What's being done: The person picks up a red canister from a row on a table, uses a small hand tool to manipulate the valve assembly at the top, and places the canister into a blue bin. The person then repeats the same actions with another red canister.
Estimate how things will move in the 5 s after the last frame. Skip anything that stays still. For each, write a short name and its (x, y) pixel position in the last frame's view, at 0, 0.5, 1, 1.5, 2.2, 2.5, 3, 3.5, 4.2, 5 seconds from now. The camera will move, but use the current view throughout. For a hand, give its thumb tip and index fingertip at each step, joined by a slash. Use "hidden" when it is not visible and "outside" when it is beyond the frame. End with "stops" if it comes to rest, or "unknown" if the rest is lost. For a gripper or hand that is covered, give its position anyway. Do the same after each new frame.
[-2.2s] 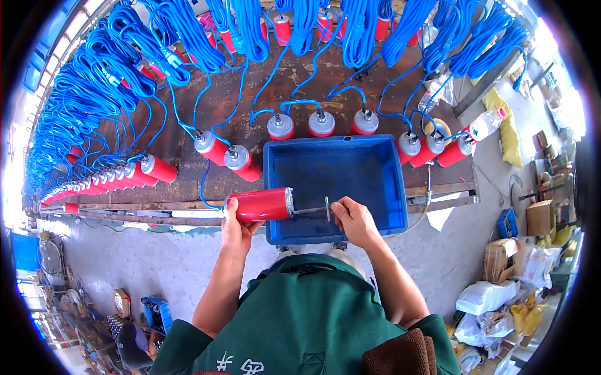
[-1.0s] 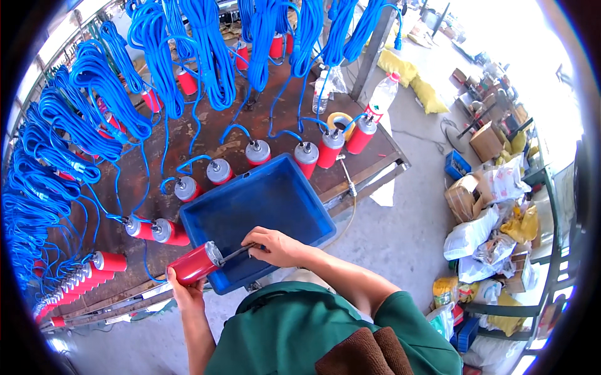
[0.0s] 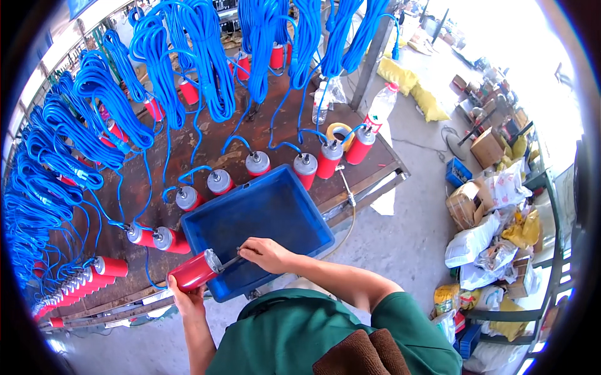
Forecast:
red canister with blue cord: (194, 271) (195, 271) (195, 270) (194, 270) (194, 272) (196, 273) (197, 271) (198, 271) (213, 263) (248, 242)
metal T-handle valve tool: (234, 260) (236, 259) (237, 259) (240, 260) (239, 259) (241, 258) (241, 256) (239, 256) (248, 255) (289, 230)
metal air chuck with hose: (346, 186) (346, 186) (346, 186) (346, 186) (346, 180) (357, 208) (277, 256) (275, 256) (373, 173) (347, 176)
left hand: (167, 275)/(179, 269) (167, 277)/(178, 270) (167, 274)/(178, 269) (167, 275)/(176, 268) (166, 278)/(177, 272) (170, 277)/(180, 272) (173, 276)/(185, 269) (175, 276)/(186, 270) (201, 267)/(188, 265) (236, 252)/(236, 251)
right hand: (243, 257)/(238, 251) (246, 261)/(239, 249) (242, 262)/(240, 246) (242, 247)/(255, 257) (345, 182)/(347, 176) (361, 195)/(355, 183) (264, 238)/(258, 242) (262, 237)/(257, 242) (370, 151)/(353, 152) (347, 186)/(347, 176)

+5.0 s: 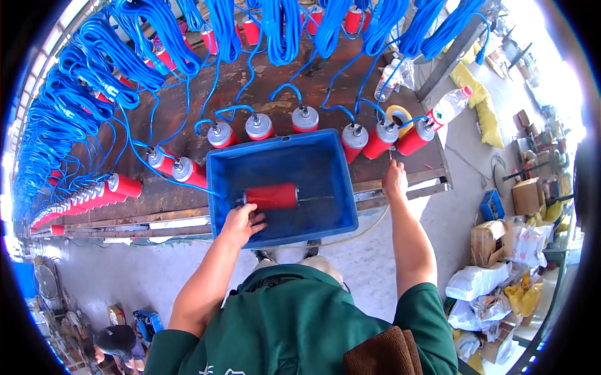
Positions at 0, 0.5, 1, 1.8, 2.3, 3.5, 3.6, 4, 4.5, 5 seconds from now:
metal T-handle valve tool: (316, 198) (316, 205) (316, 205) (316, 205) (316, 205) (316, 205) (316, 205) (316, 205) (315, 206) (306, 212)
left hand: (254, 203)/(255, 202) (267, 223)/(261, 209) (273, 234)/(271, 219) (271, 238)/(270, 223) (268, 235)/(268, 221) (246, 155)/(253, 147) (245, 156)/(252, 148) (259, 180)/(266, 171) (276, 215)/(283, 185) (264, 216)/(278, 187)
right hand: (389, 174)/(392, 164) (384, 181)/(390, 173) (357, 201)/(362, 188) (352, 203)/(356, 189) (351, 204)/(355, 190) (347, 204)/(352, 190) stops

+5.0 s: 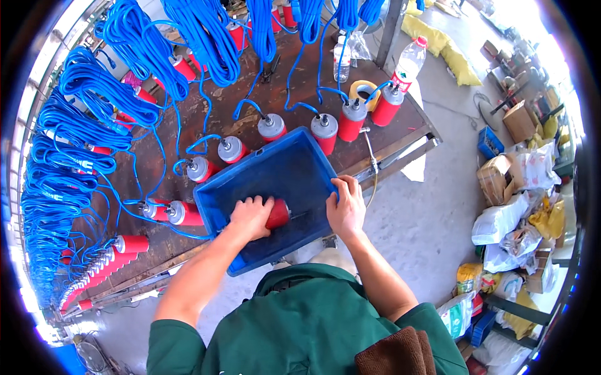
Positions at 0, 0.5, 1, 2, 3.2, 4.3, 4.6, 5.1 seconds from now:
red canister with blue cord: (268, 217) (235, 224) (215, 237) (215, 238) (219, 233) (224, 233) (226, 233) (230, 232)
metal T-handle valve tool: (303, 215) (276, 222) (251, 233) (251, 229) (249, 229) (252, 232) (253, 234) (261, 211)
left hand: (266, 232)/(270, 199) (232, 239)/(241, 200) (223, 253)/(219, 216) (226, 253)/(219, 216) (224, 252)/(219, 212) (227, 250)/(224, 213) stops
right hand: (335, 193)/(336, 181) (324, 195)/(321, 186) (261, 229)/(264, 231) (259, 219)/(272, 230) (266, 221)/(258, 216) (259, 235)/(257, 224) (260, 236)/(260, 225) (247, 204)/(257, 206)

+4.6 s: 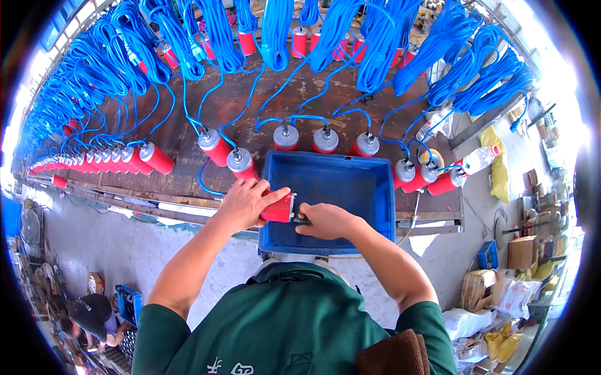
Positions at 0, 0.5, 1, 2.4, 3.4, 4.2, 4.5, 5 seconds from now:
red canister with blue cord: (268, 205) (275, 206) (274, 208) (179, 159) stops
red canister with blue cord: (216, 147) (216, 147) (216, 147) (216, 147) (238, 213) (254, 212) stops
metal T-handle valve tool: (302, 220) (323, 205) (307, 232) (340, 227) (319, 226) (310, 210) stops
left hand: (262, 221)/(288, 188) (266, 221)/(293, 190) (247, 209)/(235, 204) (217, 161)/(198, 141) (213, 205)/(216, 200) (224, 196)/(242, 200) stops
right hand: (304, 225)/(307, 216) (312, 192)/(315, 199) (285, 224)/(295, 204) (338, 228)/(334, 223) (329, 229)/(328, 224) (325, 217)/(319, 208) (324, 209)/(319, 206) (326, 199)/(326, 214)

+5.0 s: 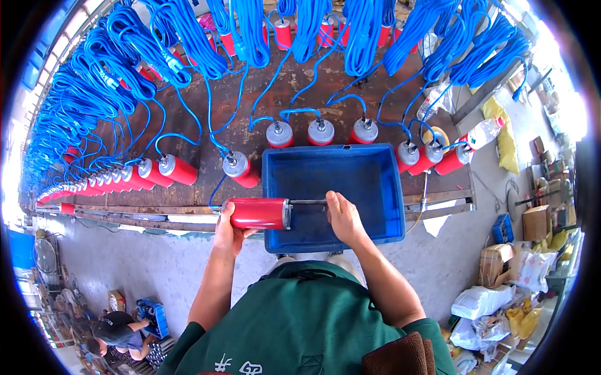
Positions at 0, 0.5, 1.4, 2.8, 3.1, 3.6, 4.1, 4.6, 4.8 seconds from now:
red canister with blue cord: (257, 214) (257, 212) (246, 206) (243, 203) (247, 206) (256, 214) (254, 211) stops
metal T-handle valve tool: (313, 202) (312, 202) (303, 197) (303, 203) (299, 203) (310, 209) (313, 205) (303, 201) (303, 200)
left hand: (229, 201)/(246, 201) (229, 201)/(244, 199) (216, 193)/(231, 193) (223, 192)/(232, 187) (221, 189)/(235, 190) (226, 199)/(241, 198) (223, 197)/(237, 197) (220, 201)/(230, 199) (218, 201)/(230, 199)
right hand: (329, 193)/(331, 208) (327, 200)/(327, 206) (309, 208)/(311, 193) (297, 213)/(306, 199) (310, 194)/(306, 203) (321, 199)/(320, 198) (319, 220)/(320, 194) (417, 193)/(423, 189) (421, 190)/(423, 187)

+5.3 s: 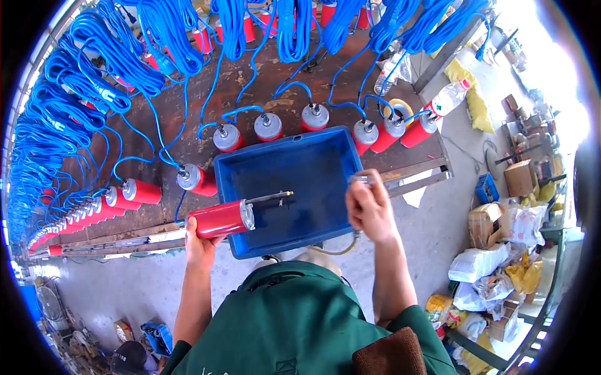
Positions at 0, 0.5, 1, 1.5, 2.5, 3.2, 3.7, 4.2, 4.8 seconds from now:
red canister with blue cord: (221, 219) (224, 219) (223, 219) (226, 217) (281, 197) stops
metal T-handle valve tool: (270, 198) (274, 197) (274, 196) (274, 188) (326, 183) stops
metal air chuck with hose: (358, 202) (309, 215) (306, 213) (391, 162) (397, 157) (397, 164) stops
left hand: (189, 215)/(204, 211) (192, 215)/(208, 209) (194, 215)/(208, 210) (203, 219)/(203, 213) (261, 206)/(259, 203) (281, 226)/(279, 221) (280, 226)/(278, 226) stops
right hand: (354, 185)/(353, 181) (304, 187)/(296, 188) (300, 184)/(294, 187) (382, 154)/(381, 137) (392, 168)/(398, 157) (395, 184)/(399, 174) (365, 193)/(369, 179) stops

